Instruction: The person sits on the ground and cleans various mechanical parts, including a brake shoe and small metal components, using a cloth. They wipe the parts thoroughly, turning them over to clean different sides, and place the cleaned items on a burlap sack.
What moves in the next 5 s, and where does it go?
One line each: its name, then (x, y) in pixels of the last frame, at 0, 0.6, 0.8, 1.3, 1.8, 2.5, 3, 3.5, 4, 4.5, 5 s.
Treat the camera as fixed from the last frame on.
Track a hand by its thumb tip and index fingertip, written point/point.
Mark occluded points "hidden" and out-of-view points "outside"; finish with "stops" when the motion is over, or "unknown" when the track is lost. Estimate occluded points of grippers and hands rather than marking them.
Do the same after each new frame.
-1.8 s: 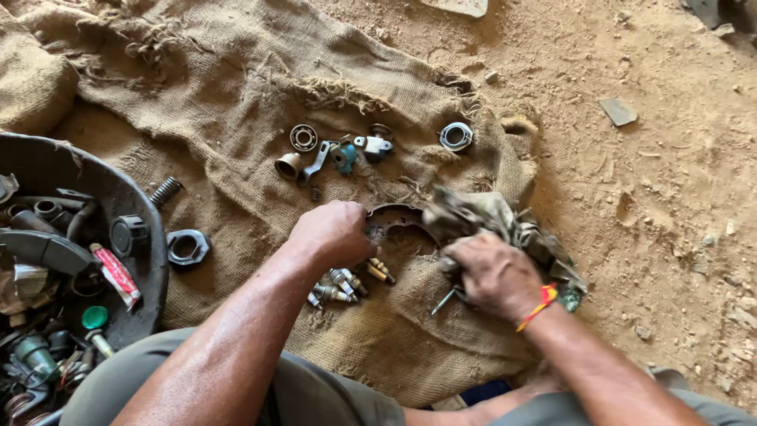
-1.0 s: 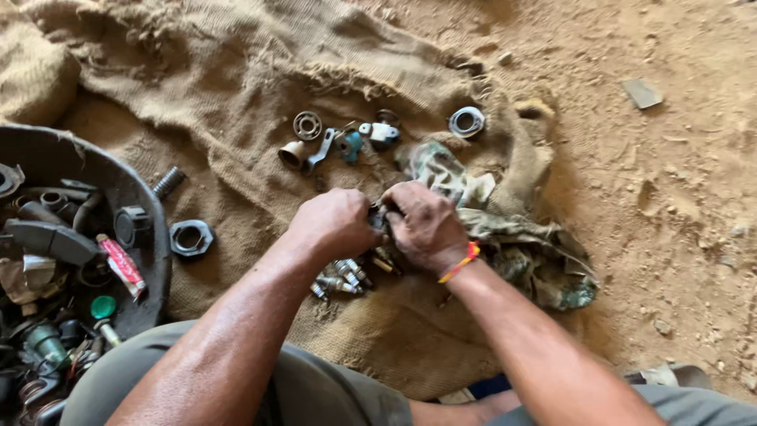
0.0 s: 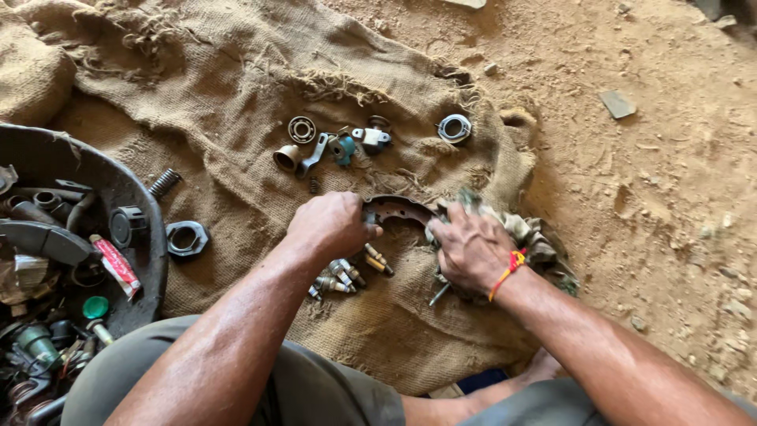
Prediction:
curved rusty brake shoe: (405, 208) (419, 212) (431, 205) (462, 200) (421, 213) (414, 212) (392, 202) (397, 249) (395, 251) (374, 229) (385, 251)
camouflage cloth rag: (515, 237) (552, 316) (578, 288) stops
left hand: (379, 235)/(351, 226) (378, 229)/(354, 208) (381, 221)/(369, 200) (405, 190)/(396, 195) (415, 223)/(417, 213) (432, 222)/(441, 243) (411, 214)/(406, 210) (405, 200)/(416, 215) (408, 204)/(416, 206) (384, 177)/(397, 185) (400, 192)/(410, 192)
right hand: (444, 247)/(433, 229) (524, 270)/(519, 240) (454, 242)/(475, 208) (493, 210)/(463, 220) (441, 234)/(407, 236) (421, 242)/(414, 225) (398, 274)/(406, 257) (421, 247)/(409, 246) (421, 247)/(414, 247) (397, 274)/(391, 264) (406, 257)/(398, 262)

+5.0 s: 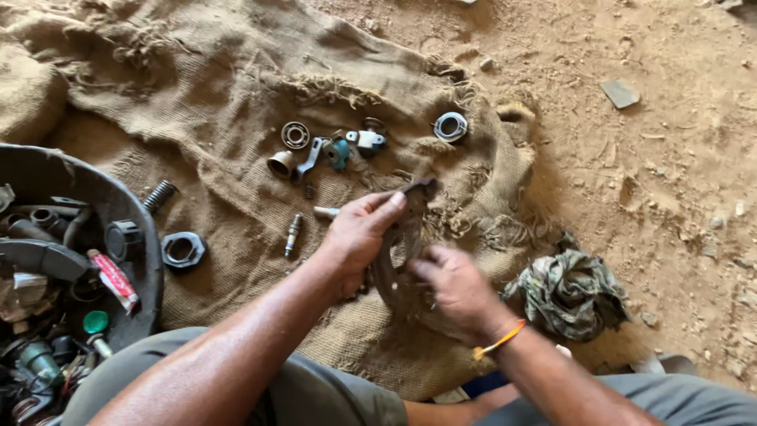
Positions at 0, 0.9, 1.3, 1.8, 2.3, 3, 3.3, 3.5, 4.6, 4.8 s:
curved rusty brake shoe: (388, 254) (390, 271) (367, 229) (395, 258) (382, 257) (396, 232) (429, 195) (478, 169) (474, 177) (474, 177)
left hand: (401, 195)/(412, 194) (414, 217)/(427, 234) (362, 166)/(375, 176) (409, 200)/(419, 204) (396, 186)/(410, 194) (389, 196)/(391, 195) (406, 200)/(384, 189) (395, 198)/(371, 189) (313, 177)/(299, 165) (308, 165)/(296, 178)
right hand: (410, 260)/(402, 265) (543, 181)/(540, 180) (399, 294)/(403, 303) (404, 260)/(398, 261) (501, 194)/(498, 185) (381, 291)/(410, 248) (433, 251)/(443, 224) (492, 209)/(517, 179) (413, 277)/(414, 268) (435, 270)/(433, 258)

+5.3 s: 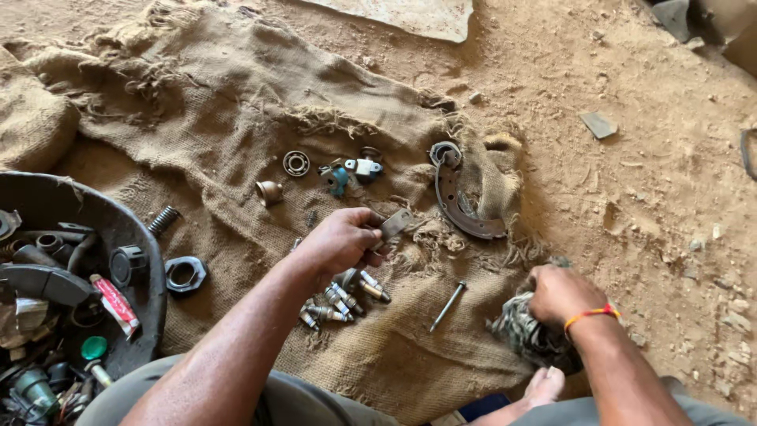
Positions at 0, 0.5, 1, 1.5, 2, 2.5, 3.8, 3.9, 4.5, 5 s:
camouflage cloth rag: (535, 325) (503, 280) (492, 214) (518, 259) (493, 253) (512, 190) (485, 291) (495, 288) (501, 277) (513, 242)
bent silver metal bracket: (394, 224) (411, 234) (415, 235) (430, 247) (403, 248) (407, 243) (474, 195) stops
small dark spring: (312, 217) (312, 217) (312, 217) (312, 217) (312, 217) (312, 217) hidden hidden (320, 210) (404, 249)
left hand: (383, 233)/(390, 236) (396, 241)/(402, 243) (416, 250)/(423, 249) (421, 257)/(428, 259) (405, 251)/(403, 249) (396, 224)/(396, 244) (336, 194)/(326, 193) (318, 191)/(307, 190) (329, 206)/(313, 208) (410, 252)/(415, 262)
right hand: (537, 297)/(532, 279) (499, 237)/(508, 231) (415, 251)/(427, 224) (446, 236)/(446, 234) (407, 258)/(403, 250) (415, 255)/(412, 238) (446, 243)/(439, 253) (418, 274)/(421, 266) (414, 274)/(416, 264) (409, 262)/(407, 237)

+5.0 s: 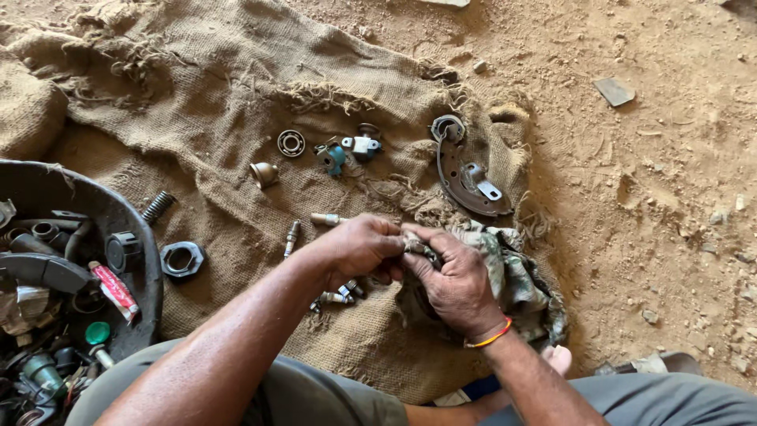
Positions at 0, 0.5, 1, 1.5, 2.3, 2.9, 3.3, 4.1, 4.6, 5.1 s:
camouflage cloth rag: (503, 282) (476, 287) (490, 284) stops
small dark spring: (402, 239) (412, 241) (415, 238) (421, 241) (421, 235) (413, 216) (402, 233) (421, 242) (415, 238) (414, 248)
left hand: (409, 240)/(415, 250) (411, 239)/(414, 239) (412, 256)/(413, 224) (414, 249)/(418, 221) (421, 244)/(424, 228) (403, 211)/(415, 217) (403, 222)/(409, 223) (411, 248)/(415, 234) (415, 226)/(410, 250) (414, 253)/(403, 248)
right hand: (407, 253)/(405, 226) (458, 226)/(448, 225) (429, 243)/(417, 238) (435, 245)/(431, 241) (433, 233)/(432, 221) (446, 227)/(442, 222) (407, 247)/(405, 230) (427, 247)/(419, 251) (427, 236)/(423, 233) (424, 244)/(416, 244)

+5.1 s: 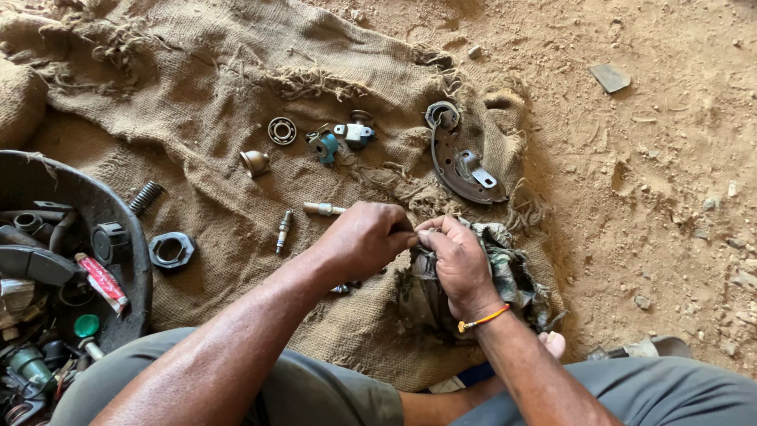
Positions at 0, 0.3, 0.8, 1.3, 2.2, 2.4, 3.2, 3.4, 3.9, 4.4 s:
camouflage cloth rag: (494, 275) (468, 284) (479, 279) (469, 266) (545, 235) (524, 232) (486, 232) (483, 232) (484, 225) (484, 225)
small dark spring: (416, 237) (393, 214) (392, 183) (396, 187) (410, 193) (419, 215) (425, 223) (435, 233) (446, 239) (442, 239)
left hand: (415, 241)/(404, 236) (391, 219)/(390, 214) (385, 176)/(387, 197) (389, 181)/(389, 190) (398, 188)/(405, 191) (411, 209)/(416, 221) (418, 214)/(423, 227) (427, 225)/(438, 226) (436, 236)/(444, 232) (433, 235)/(441, 229)
right hand: (426, 232)/(417, 232) (458, 214)/(453, 212) (571, 176)/(570, 166) (464, 306)/(476, 291) (567, 234)/(566, 239) (555, 230)/(553, 235) (480, 242)/(485, 235) (466, 247)/(476, 225) (467, 237)/(458, 240) (466, 248)/(448, 239)

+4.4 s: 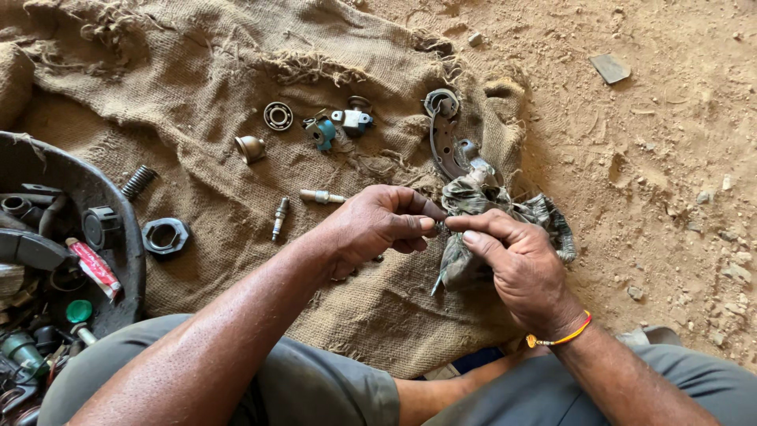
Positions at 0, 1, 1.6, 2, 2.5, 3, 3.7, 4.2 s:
small dark spring: (441, 227) (446, 229) (451, 231) (453, 233) (450, 236) (451, 235) (453, 235) (455, 242)
left hand: (432, 223)/(440, 218) (436, 227)/(441, 224) (439, 231)/(438, 226) (441, 230)/(439, 225) (442, 240)/(442, 231) (443, 237)/(440, 227) (443, 240)/(445, 225) (450, 248)/(454, 235)
right hand: (466, 237)/(448, 228) (468, 238)/(458, 231) (471, 239)/(464, 228) (463, 239)/(469, 224) (461, 239)/(459, 231) (462, 238)/(463, 216) (467, 234)/(470, 208) (463, 241)/(469, 204)

